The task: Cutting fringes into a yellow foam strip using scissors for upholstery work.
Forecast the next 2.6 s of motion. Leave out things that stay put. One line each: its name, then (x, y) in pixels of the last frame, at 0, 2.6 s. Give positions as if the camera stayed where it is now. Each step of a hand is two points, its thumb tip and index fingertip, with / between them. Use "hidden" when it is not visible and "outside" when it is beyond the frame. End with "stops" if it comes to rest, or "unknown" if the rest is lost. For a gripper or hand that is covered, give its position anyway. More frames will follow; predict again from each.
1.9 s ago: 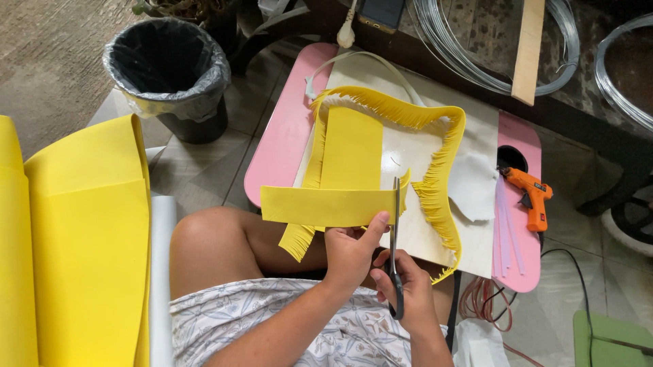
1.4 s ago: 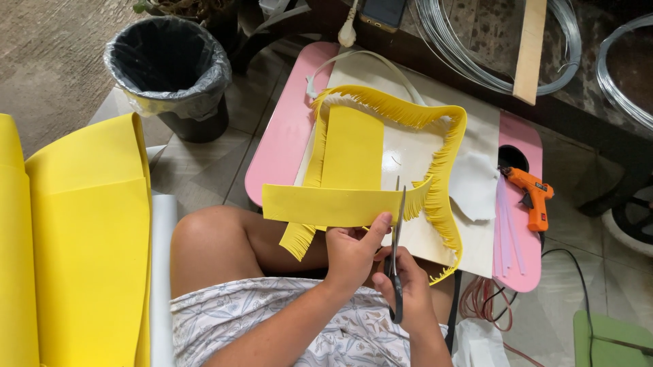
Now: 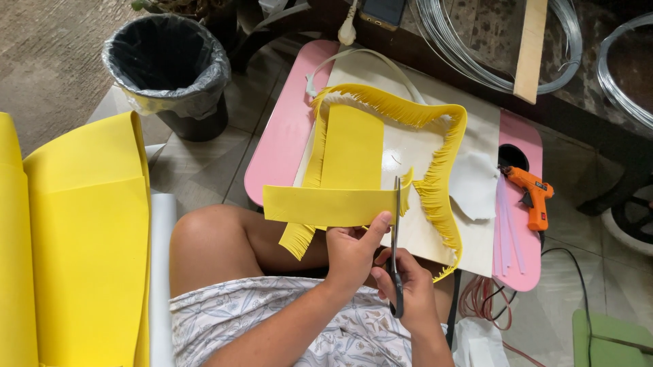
black-handled scissors: (395, 247) (413, 226)
partly fringed yellow foam strip: (339, 207) (363, 188)
right hand: (373, 273)/(379, 262) (390, 264)/(388, 254)

